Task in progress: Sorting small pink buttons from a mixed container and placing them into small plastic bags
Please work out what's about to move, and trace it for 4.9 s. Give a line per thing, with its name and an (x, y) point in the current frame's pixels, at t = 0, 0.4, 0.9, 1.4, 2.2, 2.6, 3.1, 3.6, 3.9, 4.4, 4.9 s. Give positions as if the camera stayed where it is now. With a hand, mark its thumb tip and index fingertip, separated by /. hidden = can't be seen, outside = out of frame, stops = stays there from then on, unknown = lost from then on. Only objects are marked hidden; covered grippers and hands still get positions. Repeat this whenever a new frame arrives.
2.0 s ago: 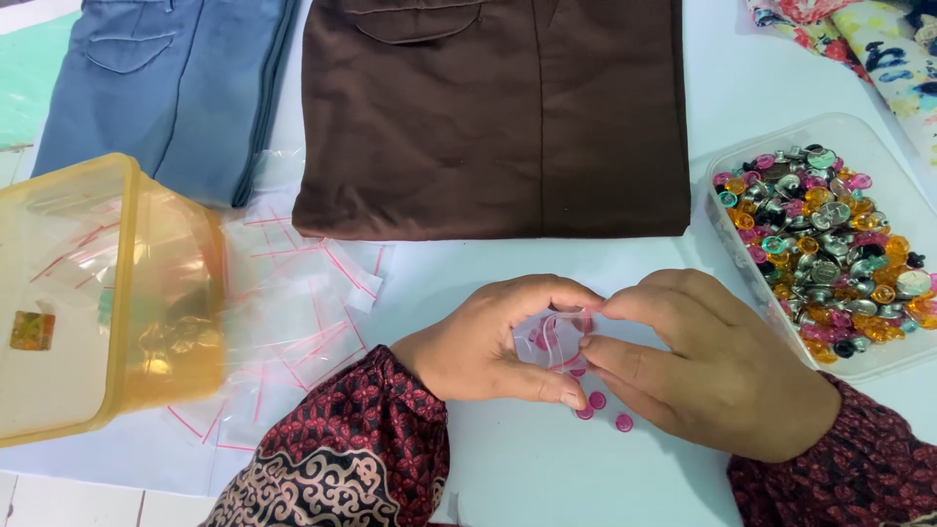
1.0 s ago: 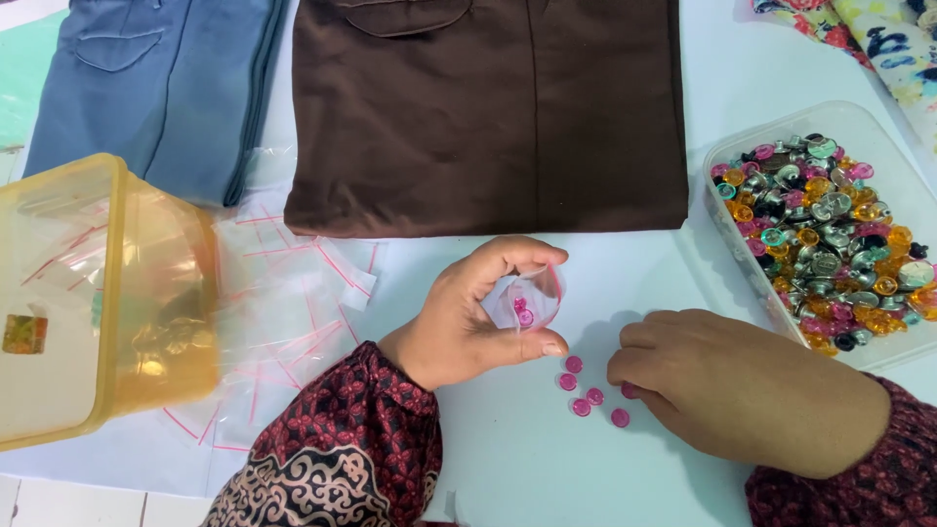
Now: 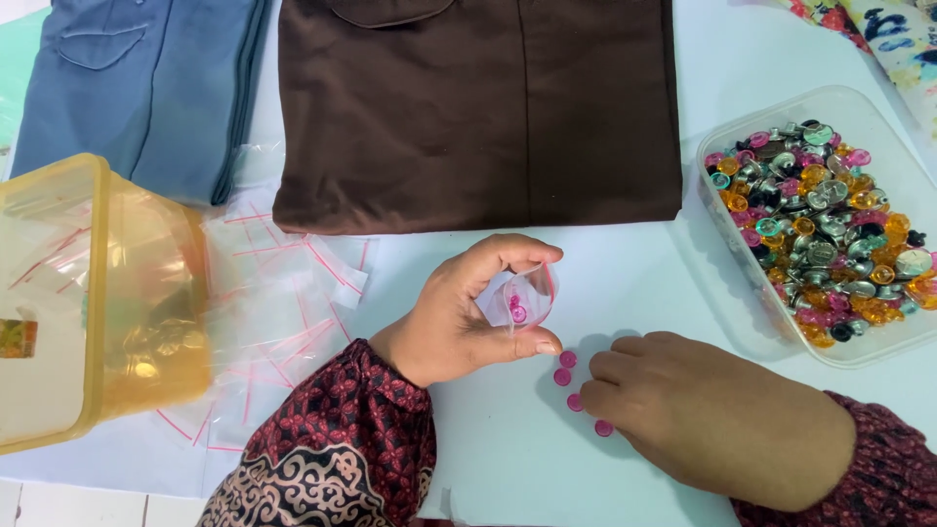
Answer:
small clear zip bag: (518, 297) (526, 305) (545, 346) (527, 318) (527, 313) (531, 317) (536, 324) (543, 331) stops
left hand: (558, 350)/(554, 262) (559, 360)/(561, 268) (576, 410)/(591, 320) (563, 375)/(570, 283) (563, 368)/(568, 279) (567, 372)/(574, 284) (568, 374)/(581, 293) (570, 376)/(586, 299) stops
right hand: (625, 413)/(596, 420) (597, 388)/(581, 377) (588, 368)/(577, 337) (576, 387)/(589, 377) (605, 437)/(613, 432) (605, 423)/(613, 433) (584, 385)/(594, 380) (584, 376)/(583, 360) (586, 378)/(580, 356) (579, 380)/(572, 362) (575, 378)/(570, 359)

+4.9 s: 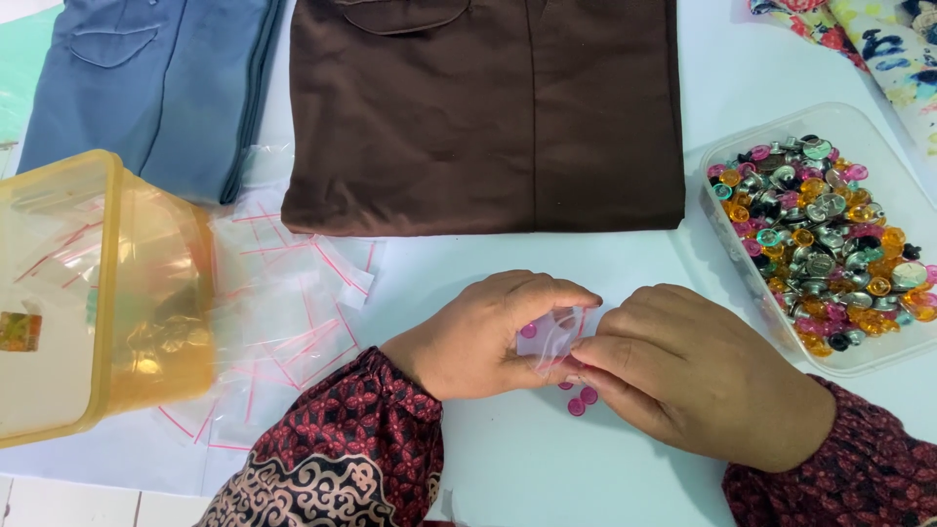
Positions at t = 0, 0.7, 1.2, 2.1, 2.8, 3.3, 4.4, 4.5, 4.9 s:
small clear zip bag: (550, 338) (548, 344) (519, 301) (532, 316) (563, 361) (561, 359) (561, 356) (558, 349) (508, 286)
small pink button: (565, 385) hidden hidden (605, 347) (587, 380) (593, 369) hidden hidden hidden
left hand: (575, 379)/(595, 306) (574, 384)/(588, 322) (561, 336)/(555, 268) (574, 363)/(564, 293) (589, 389)/(600, 341) (584, 389)/(597, 344) (578, 388)/(596, 331) (578, 387)/(595, 326) (555, 314)/(542, 252)
right hand: (580, 379)/(576, 361) (588, 357)/(575, 323) (606, 396)/(559, 399) (619, 357)/(609, 363) (595, 396)/(587, 394) (608, 386)/(594, 383) (589, 377)/(586, 358) (599, 378)/(596, 365) (571, 426)/(583, 410)

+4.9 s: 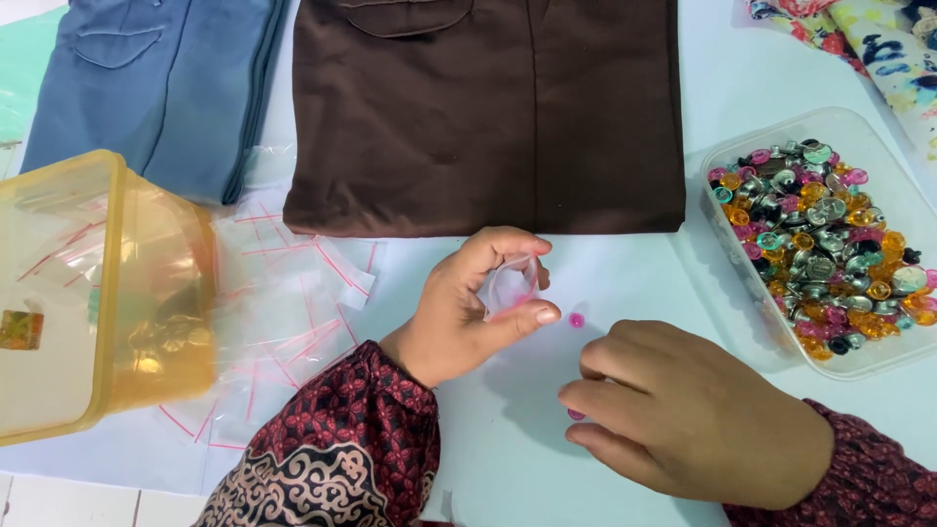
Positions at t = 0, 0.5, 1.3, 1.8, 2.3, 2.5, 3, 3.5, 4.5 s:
small clear zip bag: (509, 287) (515, 291) (570, 360) (566, 365) (559, 349) (523, 304) (533, 315) (571, 365) (581, 300)
small pink button: hidden hidden (605, 388) (593, 372) hidden hidden hidden hidden hidden
small pink button: (575, 414) (588, 406) (607, 394) (596, 377) hidden hidden hidden hidden hidden
left hand: (556, 315)/(543, 253) (561, 321)/(548, 255) (592, 386)/(601, 341) (591, 396)/(595, 341) (595, 399)/(593, 333) (569, 339)/(552, 273) (579, 352)/(567, 287) (600, 395)/(602, 338) (593, 380)/(597, 280)
right hand: (572, 427)/(584, 411) (604, 412)/(568, 416) (621, 415)/(602, 401) (600, 390)/(593, 393) (615, 362)/(605, 349) (597, 327)/(583, 313) (619, 334)/(606, 328) (600, 383)/(597, 377) (607, 325)/(594, 313)

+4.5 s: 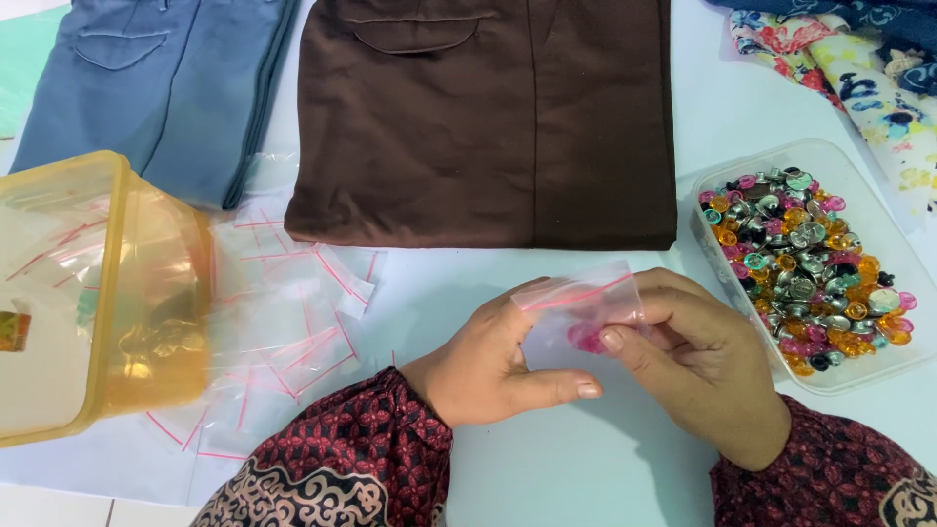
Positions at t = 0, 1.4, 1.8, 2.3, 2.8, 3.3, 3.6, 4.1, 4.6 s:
small clear zip bag: (583, 312) (568, 256) (574, 258) (583, 278) (592, 291) (595, 293) (601, 287) (602, 276) (591, 272)
left hand: (593, 390)/(598, 293) (559, 332)/(563, 277) (554, 334)/(562, 278) (559, 335)/(571, 304) (563, 351)/(582, 313) (556, 327)/(563, 325) (557, 325)/(569, 312) (564, 337)/(571, 299) (563, 332)/(561, 323)
right hand: (607, 336)/(594, 324) (613, 317)/(606, 335) (613, 319)/(600, 288) (591, 332)/(578, 326) (595, 332)/(581, 323) (612, 316)/(589, 301) (605, 321)/(589, 317) (621, 310)/(604, 290) (606, 324)/(604, 296)

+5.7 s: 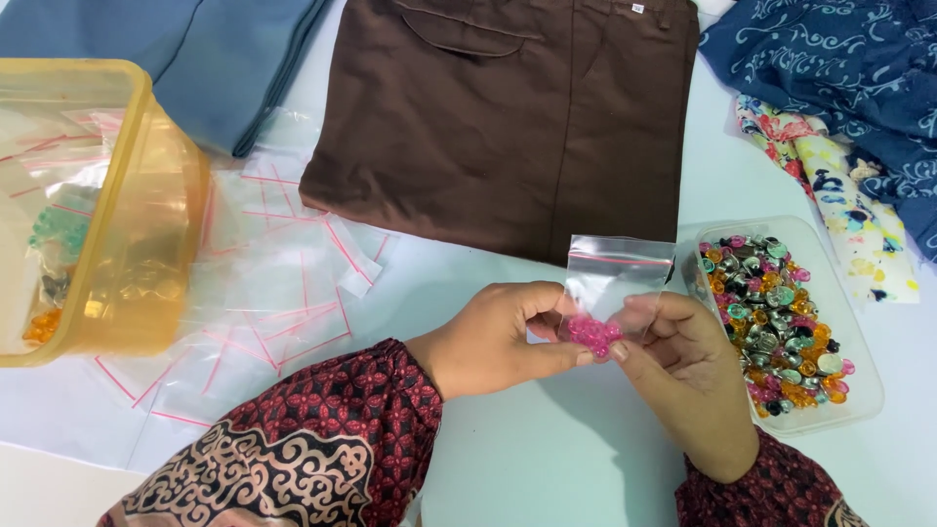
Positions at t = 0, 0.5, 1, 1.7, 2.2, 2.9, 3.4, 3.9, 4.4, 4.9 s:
small clear zip bag: (613, 296) (617, 301) (619, 304) (619, 306) (618, 318) stops
right hand: (617, 347)/(627, 308) (595, 364)/(598, 331) (596, 367)/(597, 334) (605, 359)/(599, 332) (611, 356)/(594, 334) (606, 354)/(594, 337) stops

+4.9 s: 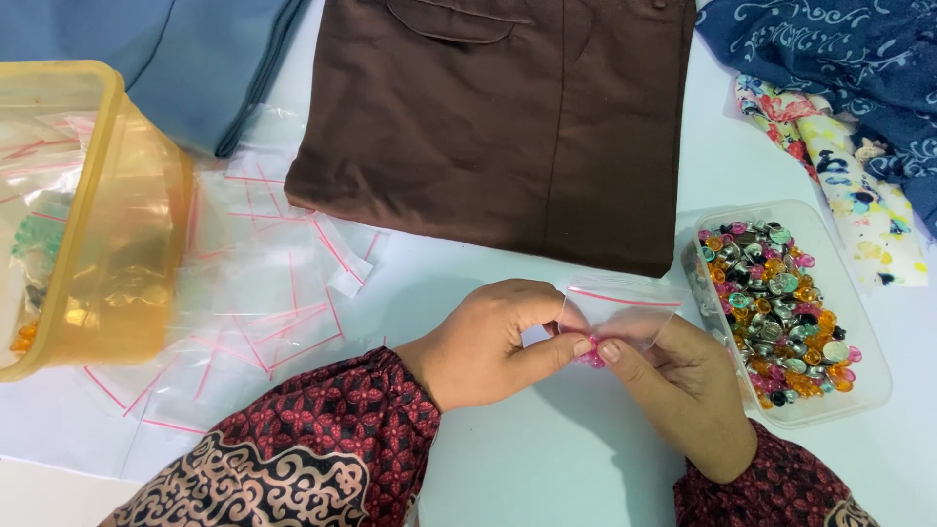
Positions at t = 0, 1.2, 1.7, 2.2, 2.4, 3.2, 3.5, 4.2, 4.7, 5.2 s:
small clear zip bag: (613, 315) (610, 315) (611, 315) (609, 324) (608, 321) (608, 332) stops
left hand: (589, 342)/(583, 348) (586, 344)/(582, 348) (588, 343)/(584, 346) (585, 340)/(583, 352) (583, 337)/(582, 345) (577, 325)/(575, 340) (569, 326)/(583, 328) (573, 333)/(589, 332) (572, 328)/(588, 331) (571, 325)/(585, 332)
right hand: (608, 348)/(593, 334) (604, 352)/(593, 339) (602, 352)/(592, 339) (604, 351)/(593, 338) (614, 341)/(595, 331) (609, 342)/(599, 326) (607, 343)/(596, 324) (606, 344)/(588, 330) (610, 345)/(593, 317) (613, 345)/(601, 315)

